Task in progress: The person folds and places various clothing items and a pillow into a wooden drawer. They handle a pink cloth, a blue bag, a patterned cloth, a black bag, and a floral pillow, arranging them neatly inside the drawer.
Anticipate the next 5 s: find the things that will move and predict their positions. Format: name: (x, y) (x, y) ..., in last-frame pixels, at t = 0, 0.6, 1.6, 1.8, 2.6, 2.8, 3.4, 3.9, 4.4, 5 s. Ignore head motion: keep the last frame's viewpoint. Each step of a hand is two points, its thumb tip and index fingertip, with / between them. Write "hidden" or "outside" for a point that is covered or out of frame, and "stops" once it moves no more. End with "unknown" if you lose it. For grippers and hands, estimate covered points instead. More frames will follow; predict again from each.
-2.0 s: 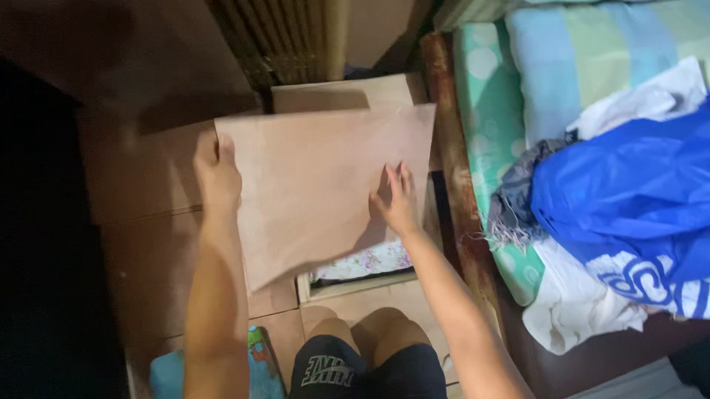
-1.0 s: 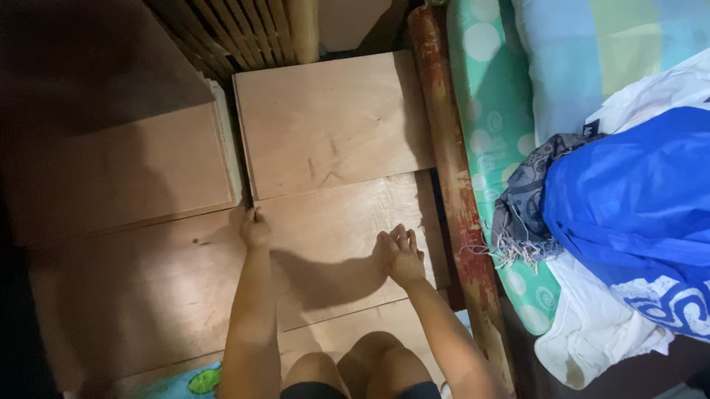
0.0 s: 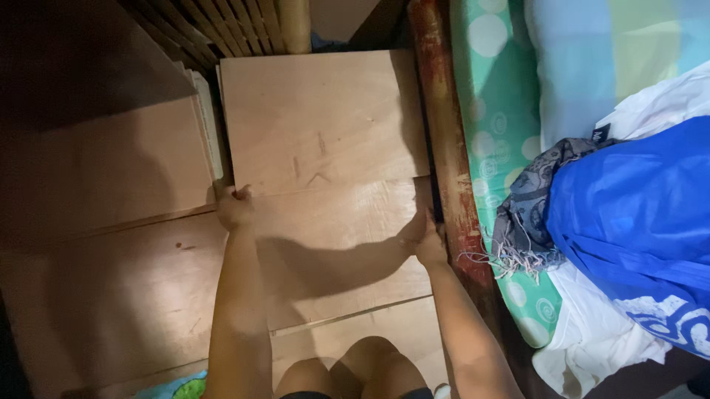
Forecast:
light plywood board: (338, 253) (344, 255) (341, 256) (343, 250) (356, 255) stops
grey weathered wooden board: (89, 61) (89, 61) (89, 61) (89, 61) (89, 61) outside (88, 131) (306, 143) (333, 118) (331, 121)
left hand: (247, 188)/(240, 191) (250, 187)/(233, 185) (255, 191)/(232, 181) (288, 196)/(271, 173) outside outside outside (205, 119)/(175, 100) (281, 144)/(256, 133) (279, 185)/(259, 153)
right hand: (404, 243)/(434, 206) (402, 249)/(429, 212) (389, 216)/(399, 168) (389, 215)/(399, 166) (272, 205)/(267, 129) (260, 203)/(245, 119) (286, 228)/(291, 129) (361, 237)/(337, 178) (378, 187)/(356, 162) (366, 197)/(351, 162)

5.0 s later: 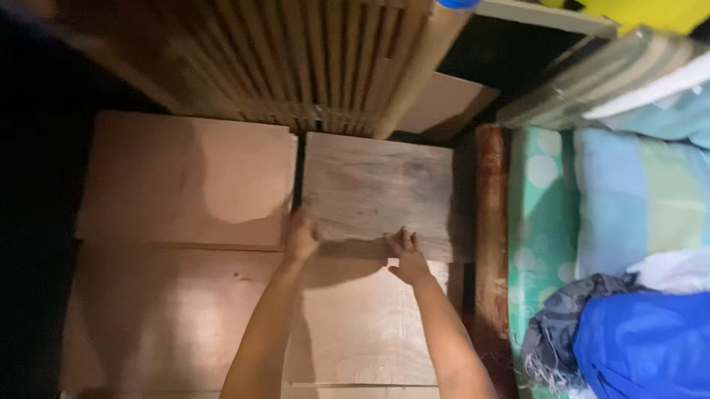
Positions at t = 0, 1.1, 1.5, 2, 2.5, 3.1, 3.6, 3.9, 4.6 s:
stack of plywood boards: (189, 181) (191, 172) (174, 172) (225, 178) (269, 183) (340, 197) (370, 199) (375, 218) (375, 218)
left hand: (317, 235)/(310, 203) (236, 221)/(240, 219) (222, 210)/(225, 207) (267, 217)/(268, 212) (320, 225)/(318, 218) (312, 234)/(314, 232) (362, 246)/(356, 239) (361, 258)/(341, 244) outside/(266, 384)
right hand: (389, 269)/(384, 234) (345, 277)/(339, 238) (346, 279)/(338, 241) (346, 279)/(344, 239) (357, 262)/(350, 245) (417, 244)/(403, 249) (403, 269)/(402, 266) (383, 277)/(385, 267) outside/(361, 367)

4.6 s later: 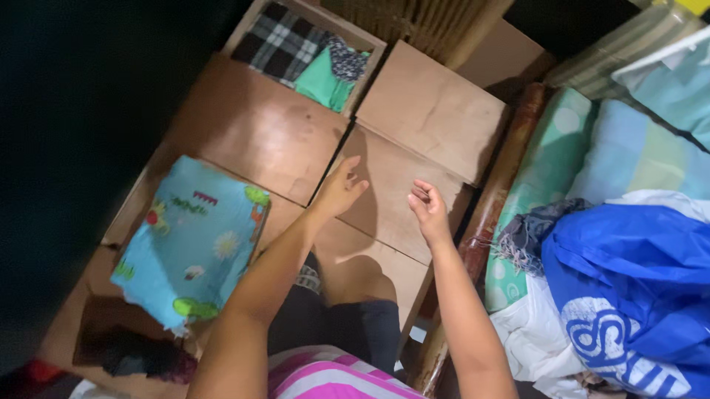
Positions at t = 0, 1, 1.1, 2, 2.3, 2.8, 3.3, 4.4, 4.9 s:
left hand: (365, 183)/(357, 157) (278, 147)/(288, 119) (285, 145)/(293, 119) (374, 125)/(388, 99) (403, 128)/(421, 105) (383, 130)/(401, 113) (331, 87)/(345, 63) (297, 117)/(299, 101) (281, 122)/(284, 96)
right hand: (410, 197)/(416, 182) (319, 156)/(333, 139) (321, 158)/(334, 142) (424, 152)/(437, 136) (457, 162)/(468, 146) (433, 171)/(439, 163) (388, 129)/(392, 123) (353, 140)/(359, 138) (339, 135)/(347, 130)

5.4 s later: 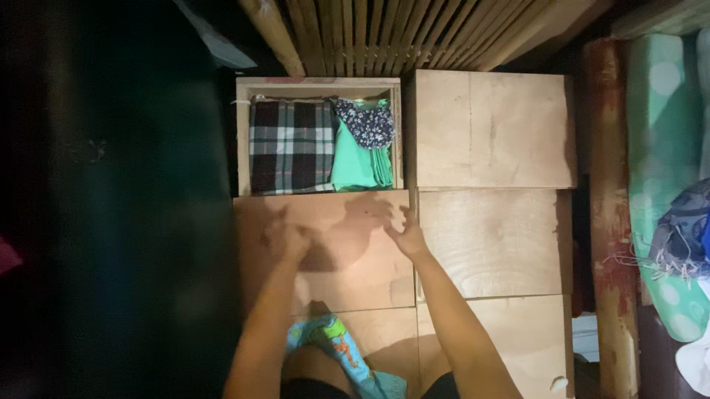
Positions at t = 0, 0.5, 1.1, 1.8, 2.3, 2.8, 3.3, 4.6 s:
plywood board with a dark knot: (325, 253) (325, 246) (331, 255) (421, 247) (482, 220) (484, 258) (557, 262) (557, 262)
folded pink cloth: hidden hidden hidden (296, 252) (296, 252) (296, 252) (296, 252) (434, 244)
left hand: (308, 242)/(293, 221) (307, 255)/(286, 227) (331, 234)/(313, 197) (312, 236)/(308, 238) (358, 216)/(363, 227) (392, 247)/(391, 252) (404, 247)/(397, 241) (369, 263)/(368, 242)
right hand: (387, 228)/(401, 207) (390, 231)/(401, 208) (403, 198)/(401, 202) (523, 190)/(514, 192) (458, 229)/(482, 204) (426, 216)/(439, 187) (396, 225)/(402, 199) (499, 230)/(511, 217)

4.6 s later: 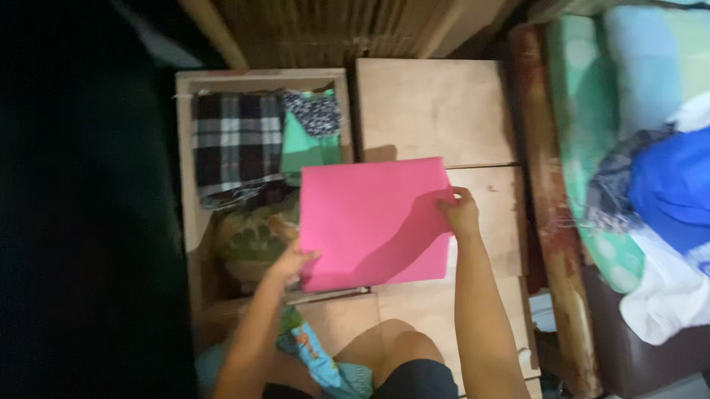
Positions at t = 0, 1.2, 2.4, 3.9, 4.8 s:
folded pink cloth: (375, 224) (394, 265) stops
green leaf-print quilted cloth bundle: (257, 238) (283, 233) (438, 166) (444, 198) (444, 198)
black and white plaid cloth: (237, 144) (237, 144) (237, 144) (237, 144) (230, 157)
left hand: (320, 254)/(319, 234) (303, 260)/(284, 236) (323, 168)/(355, 153) (258, 205)/(245, 163) (260, 185)/(264, 168)
right hand: (437, 203)/(447, 190) (313, 236)/(328, 230) (475, 247)/(464, 196) (276, 198)/(270, 160) (298, 183)/(278, 160)

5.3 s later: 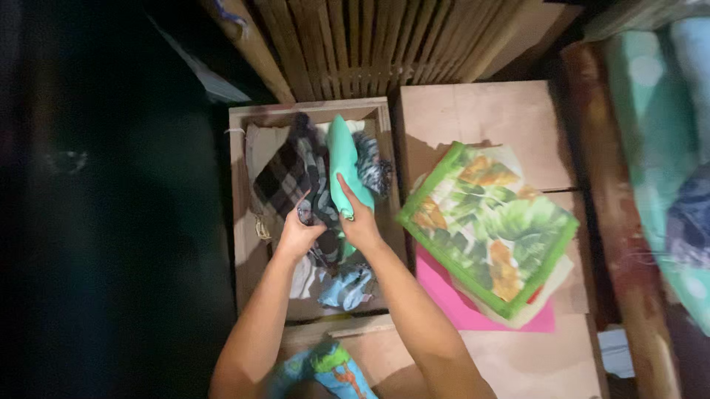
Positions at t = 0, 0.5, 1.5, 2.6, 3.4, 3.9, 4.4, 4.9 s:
black and white plaid cloth: (294, 177) (479, 136) (483, 194) (500, 190) stops
mint green and dark floral cloth bundle: (353, 168) (527, 125) (407, 160) stops
small pale blue cartoon-print cloth: (347, 287) (347, 287) (347, 287) (370, 280) (366, 281) (380, 260) (405, 265) (400, 282)
left hand: (325, 225)/(318, 191) (505, 249)/(559, 201) (442, 238)/(412, 205) (383, 268)/(375, 249) (366, 283)/(352, 259) (385, 279)/(393, 250) (405, 318)/(396, 263) (395, 293)/(388, 243)
right hand: (342, 214)/(336, 174) (483, 227)/(493, 209) (451, 261)/(456, 218) (385, 273)/(379, 244) (364, 285)/(355, 271) (402, 276)/(390, 254) (458, 259)/(453, 243) (443, 296)/(446, 248)

